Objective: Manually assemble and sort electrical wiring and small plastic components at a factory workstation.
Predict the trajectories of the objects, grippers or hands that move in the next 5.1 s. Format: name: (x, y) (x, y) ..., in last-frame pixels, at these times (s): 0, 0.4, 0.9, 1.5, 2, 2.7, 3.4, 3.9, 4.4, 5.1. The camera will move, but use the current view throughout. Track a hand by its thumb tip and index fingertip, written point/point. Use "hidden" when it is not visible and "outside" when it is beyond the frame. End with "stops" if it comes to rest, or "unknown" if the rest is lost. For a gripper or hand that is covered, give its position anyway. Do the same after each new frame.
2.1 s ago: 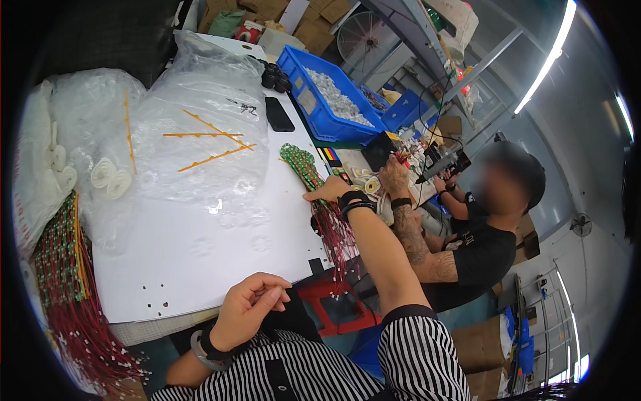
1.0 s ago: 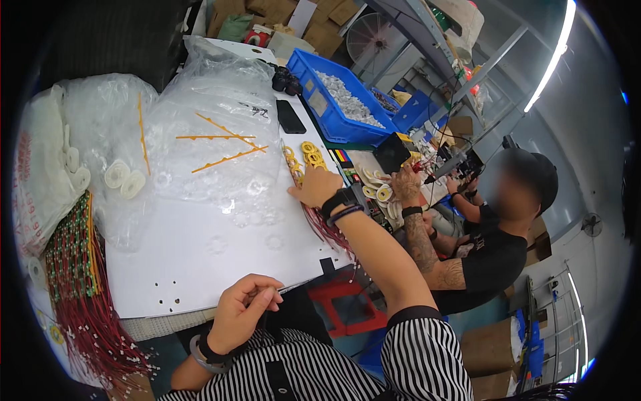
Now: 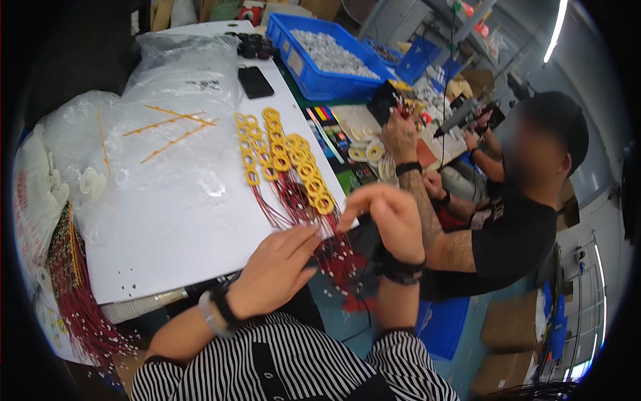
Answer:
bundle of yellow ring boards with red wires: (292, 185) (292, 185) (285, 183) (270, 172) (281, 175) (299, 174) hidden (51, 240) (60, 230) (58, 251)
left hand: (307, 268)/(318, 238) (341, 269)/(346, 238) (312, 236)/(319, 207) (254, 155)/(239, 158) (279, 143)/(272, 147) (304, 142)/(310, 142) unknown
right hand: (369, 204)/(350, 203) (460, 264)/(438, 275) (402, 334)/(388, 332) (294, 147)/(299, 151) (279, 145)/(288, 154) (304, 155)/(300, 142) (234, 280)/(222, 268) (231, 287)/(219, 280) (222, 284)/(212, 280) (154, 270)/(139, 246)

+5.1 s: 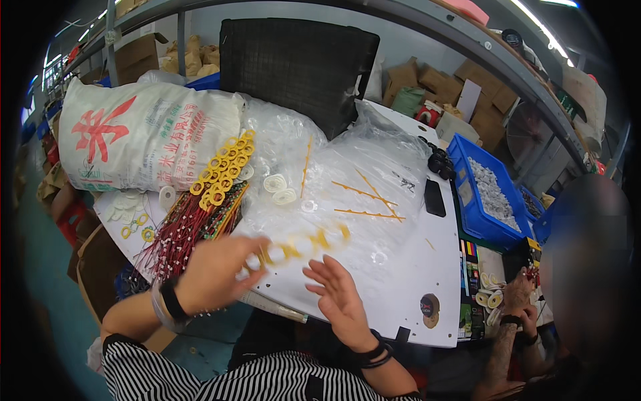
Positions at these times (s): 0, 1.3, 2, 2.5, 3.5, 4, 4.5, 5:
single strip of yellow ring boards: (295, 249) (398, 350) (375, 346) (405, 370) (390, 350) (379, 341) (365, 336) (384, 334)
clear plastic ring: hidden hidden (374, 328) (350, 345) hidden hidden hidden (368, 323)
left hand: (262, 267)/(260, 235) (362, 300)/(375, 293) (365, 327)/(375, 325) (344, 342)/(358, 344) (388, 331)/(379, 336) (242, 255)/(237, 260) (141, 216)/(141, 216) (358, 320)/(369, 312)
right hand: (322, 293)/(318, 269) (404, 342)/(392, 337) (383, 341)/(383, 333) (427, 344)/(423, 345) (399, 346)/(388, 348) (389, 333)/(380, 335) (374, 329)/(368, 328) (389, 333)/(394, 321)

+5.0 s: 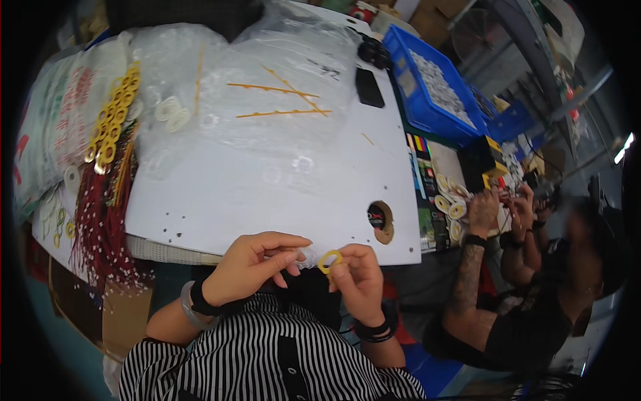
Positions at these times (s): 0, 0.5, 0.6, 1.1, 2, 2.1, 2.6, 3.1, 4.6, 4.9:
single strip of yellow ring boards: (332, 266) (334, 266) (333, 266) (327, 268) (320, 275) (315, 274) (344, 278) (331, 276) (313, 266) (314, 271)
clear plastic ring: (306, 258) (325, 263) (324, 263) (319, 265) (308, 270) (305, 269) (258, 200) hidden hidden hidden
left hand: (291, 257)/(304, 243) (318, 256)/(333, 247) (316, 255)/(332, 246) (317, 265)/(326, 251) (299, 272)/(317, 257) (297, 270)/(313, 255) (259, 222)/(267, 198) (239, 203)/(246, 185) (304, 277)/(315, 243) (304, 282)/(312, 252)
right hand: (337, 265)/(341, 247) (335, 270)/(335, 253) (334, 270)/(333, 254) (326, 272)/(324, 259) (316, 274)/(313, 263) (313, 274)/(310, 262) (348, 276)/(347, 267) (339, 272)/(334, 265) (319, 265)/(321, 253) (320, 273)/(324, 260)

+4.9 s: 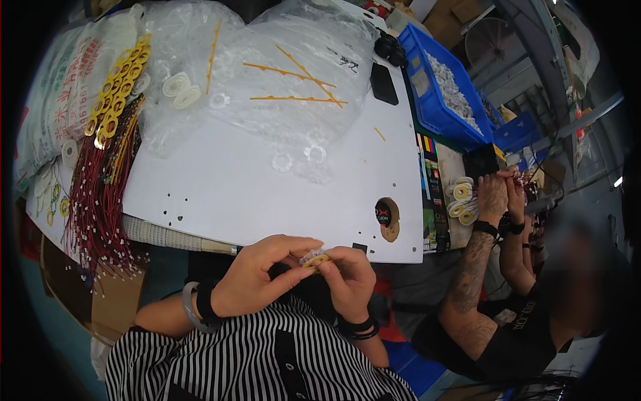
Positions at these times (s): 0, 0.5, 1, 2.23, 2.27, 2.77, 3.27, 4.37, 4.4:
single strip of yellow ring boards: (317, 262) (324, 262) (336, 268) (337, 275) (336, 274) (333, 266) (326, 260) (334, 271) (335, 271)
white oval plastic housing: (187, 96) (187, 96) (187, 96) (327, 251) (329, 252) (329, 253) (324, 250) (332, 261) (335, 262)
clear plastic ring: (311, 256) (283, 233) (160, 138) hidden hidden hidden hidden hidden hidden
left hand: (306, 273)/(317, 242) (265, 238)/(277, 219) (157, 141)/(159, 137) (287, 243)/(320, 238) (291, 250)/(325, 242) (299, 242)/(302, 211) (307, 252)/(318, 237) (328, 267)/(331, 246) (333, 268)/(335, 248)
right hand: (323, 264)/(328, 251) (328, 265)/(333, 255) (343, 268)/(347, 260) (341, 259)/(338, 248) (342, 259)/(338, 249) (339, 258)/(336, 245) (334, 262)/(335, 248) (333, 268)/(334, 257) (334, 269)/(332, 259)

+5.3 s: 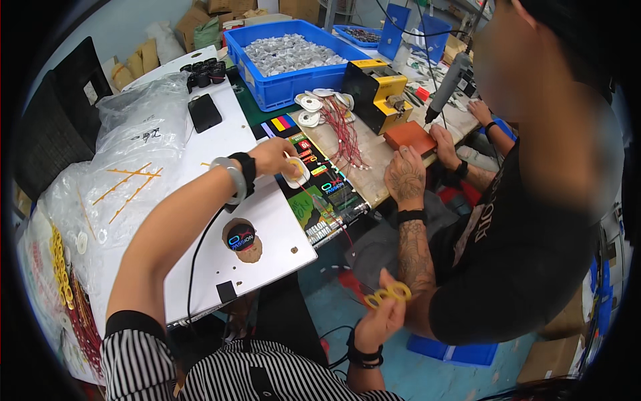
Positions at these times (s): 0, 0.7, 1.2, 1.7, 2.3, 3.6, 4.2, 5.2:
single strip of yellow ring boards: (387, 295) (293, 343) (221, 330) (201, 329) (185, 324) (208, 313) stops
white oval plastic housing: (294, 172) (287, 183) hidden hidden hidden hidden hidden hidden
left hand: (298, 177)/(295, 166) (248, 209)/(247, 193) (92, 274)/(90, 267) (114, 309)/(108, 304) (167, 305)/(164, 300) (183, 299)/(208, 304) (189, 312)/(199, 304) (197, 315)/(205, 296)
right hand: (384, 294)/(385, 278) (297, 346)/(286, 342) (222, 329)/(218, 326) (203, 334)/(201, 330) (188, 327)/(183, 324) (217, 314)/(215, 303) (210, 315)/(208, 302) (221, 314)/(217, 305)

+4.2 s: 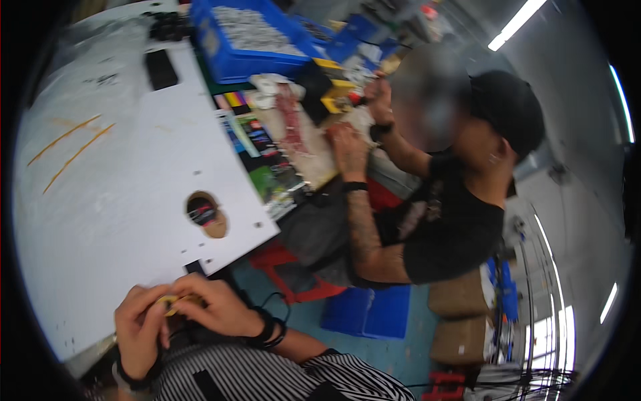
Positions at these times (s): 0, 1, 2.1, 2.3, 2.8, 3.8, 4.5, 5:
single strip of yellow ring boards: (180, 302) (187, 302) (185, 298) (176, 309) (187, 307) (254, 273) (334, 273) (251, 319)
white oval plastic housing: hidden hidden hidden (108, 302) (164, 303) (233, 252) (269, 171) (262, 178)
clear plastic ring: (166, 303) (181, 298) (180, 296) (171, 307) (180, 305) (224, 250) hidden hidden
left hand: (161, 305)/(170, 292) (178, 306)/(179, 282) unknown
right hand: (182, 304)/(177, 289) (198, 300)/(192, 290) (191, 296)/(188, 286) (185, 306)/(179, 296) (196, 303)/(190, 291) (264, 280)/(253, 272) (342, 283)/(329, 281) (255, 319)/(245, 319)

